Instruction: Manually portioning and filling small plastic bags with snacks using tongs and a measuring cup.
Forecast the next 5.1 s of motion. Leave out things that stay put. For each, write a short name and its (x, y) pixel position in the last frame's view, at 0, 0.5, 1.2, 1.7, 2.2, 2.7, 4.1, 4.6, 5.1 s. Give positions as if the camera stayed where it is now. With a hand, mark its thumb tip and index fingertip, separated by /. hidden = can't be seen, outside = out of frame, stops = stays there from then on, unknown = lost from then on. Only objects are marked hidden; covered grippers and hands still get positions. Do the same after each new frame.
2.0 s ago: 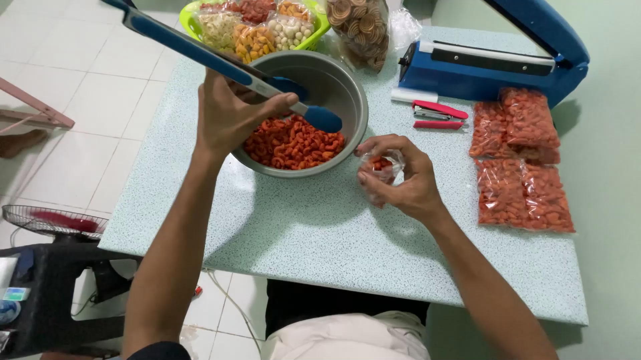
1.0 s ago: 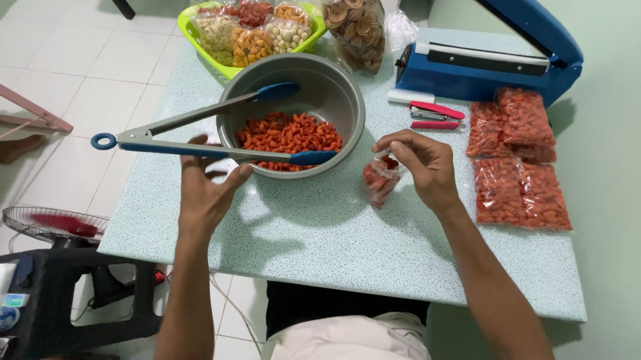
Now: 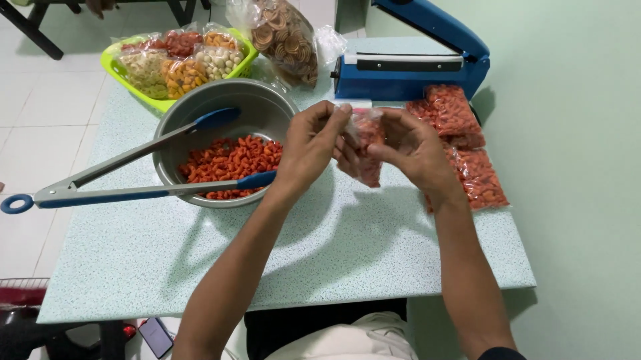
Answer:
small clear bag of red snacks: (367, 148) (384, 139) (371, 157) (368, 168) (369, 160) (385, 154) (373, 155) stops
left hand: (350, 109)/(356, 128) (389, 163)/(379, 145) (360, 144)/(369, 143) (359, 145)/(356, 150) (356, 135)/(356, 145) (372, 155)/(385, 155) (380, 189)/(378, 171) (378, 194)/(371, 186) (373, 181)/(368, 185)
right hand: (365, 154)/(368, 113) (412, 113)/(403, 96) (379, 136)/(368, 107) (378, 150)/(379, 148) (383, 148)/(385, 147) (398, 137)/(396, 111) (380, 147)/(375, 114) (369, 156)/(371, 116) (368, 157)/(369, 117)

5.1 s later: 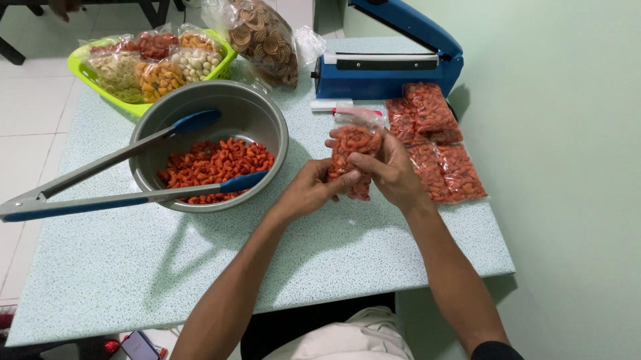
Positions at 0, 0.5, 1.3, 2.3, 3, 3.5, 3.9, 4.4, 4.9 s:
small clear bag of red snacks: (355, 154) (349, 157) (349, 162) (343, 168) (342, 169) (347, 162) stops
left hand: (357, 180)/(353, 184) (357, 194)/(344, 191) (360, 179)/(348, 193) (353, 185)/(344, 198) (355, 203)/(342, 197) (353, 201)/(340, 193) (355, 192)/(347, 195) (353, 186)/(341, 195) (356, 196)/(347, 194)
right hand: (351, 157)/(350, 117) (345, 162)/(344, 129) (348, 152)/(345, 118) (340, 157)/(333, 134) (344, 148)/(334, 132) (340, 166)/(340, 134) (332, 174)/(336, 129) (353, 149)/(345, 125) (345, 158)/(349, 121)

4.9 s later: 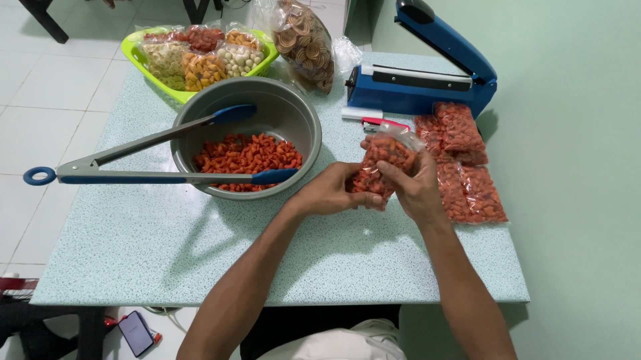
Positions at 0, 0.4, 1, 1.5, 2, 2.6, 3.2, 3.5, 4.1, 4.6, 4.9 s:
small clear bag of red snacks: (384, 166) (381, 167) (386, 163) (384, 164) (381, 173) (377, 182) (370, 179) (372, 182) (373, 183) (369, 184) (369, 187)
left hand: (384, 202)/(374, 199) (382, 207)/(373, 200) (374, 195)/(372, 186) (378, 193)/(374, 187) (371, 159)/(366, 153) (370, 155)/(371, 137) (376, 174)/(374, 167) (375, 169)/(374, 163) (381, 179)/(376, 169) (378, 190)/(377, 181) (376, 187)/(372, 181)
right hand: (378, 163)/(386, 129) (382, 161)/(385, 137) (374, 175)/(389, 126) (390, 148)/(384, 131) (385, 156)/(393, 160) (373, 183)/(369, 145) (371, 186)/(362, 155) (372, 169)/(355, 170) (384, 171)/(360, 164) (381, 167)/(372, 153) (376, 176)/(375, 157)

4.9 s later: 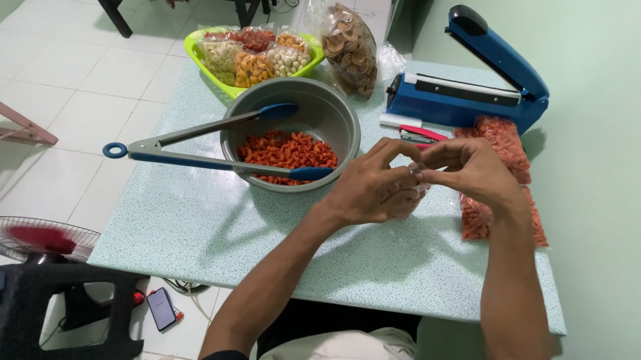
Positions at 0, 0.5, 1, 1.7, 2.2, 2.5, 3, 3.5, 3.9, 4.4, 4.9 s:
left hand: (414, 192)/(411, 186) (412, 194)/(408, 191) (418, 193)/(395, 188) (423, 208)/(404, 193) (429, 207)/(410, 193) (433, 205)/(418, 201) (422, 197)/(395, 189) (423, 201)/(414, 200) (418, 197)/(395, 188) (423, 208)/(404, 195) (423, 204)/(418, 201)
right hand: (415, 182)/(415, 163) (421, 170)/(423, 160) (421, 178)/(422, 168) stops

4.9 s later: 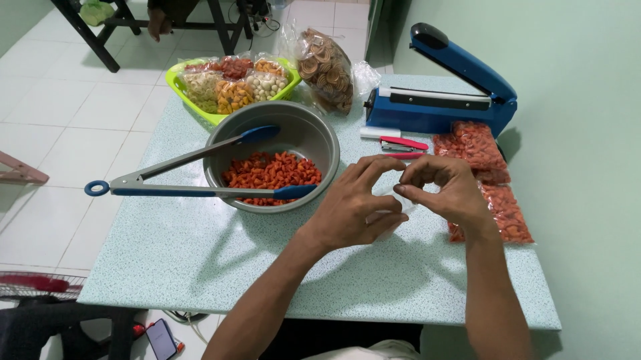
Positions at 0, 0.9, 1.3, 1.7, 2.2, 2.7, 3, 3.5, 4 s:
left hand: (403, 216)/(397, 213) (379, 218)/(382, 213) (382, 221)/(381, 211) (378, 225)/(380, 211) (366, 199)/(367, 200) (388, 222)/(383, 208) (394, 224)/(386, 215) (383, 216)/(383, 212) (391, 226)/(389, 210)
right hand: (397, 190)/(399, 180) (398, 189)/(399, 179) (397, 190)/(398, 180) (397, 192)/(399, 180) (396, 194)/(399, 183) (393, 193)/(398, 181) (395, 185)/(401, 176) (408, 228)/(383, 156) (360, 234)/(370, 213)

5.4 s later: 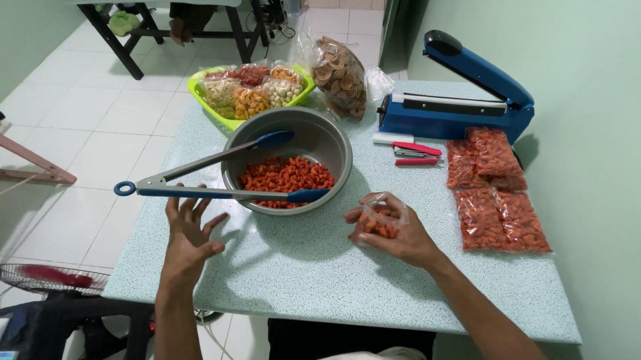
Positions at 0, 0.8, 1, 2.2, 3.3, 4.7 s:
blue and grey tongs: (220, 194) (256, 135) (282, 121) (233, 109) (262, 125) (214, 103)
small clear bag of red snacks: (379, 221) (379, 223) (380, 222) (373, 211) (362, 228) (361, 226)
left hand: (226, 244)/(183, 182) (278, 156)/(242, 103) (306, 140)/(268, 93) (282, 126)/(258, 115) (302, 160)/(287, 129) (262, 116)/(246, 113)
right hand: (358, 241)/(358, 206) (357, 246)/(355, 210) (355, 244)/(354, 214) (355, 233)/(353, 206) (347, 257)/(341, 230) (346, 248)/(349, 216)

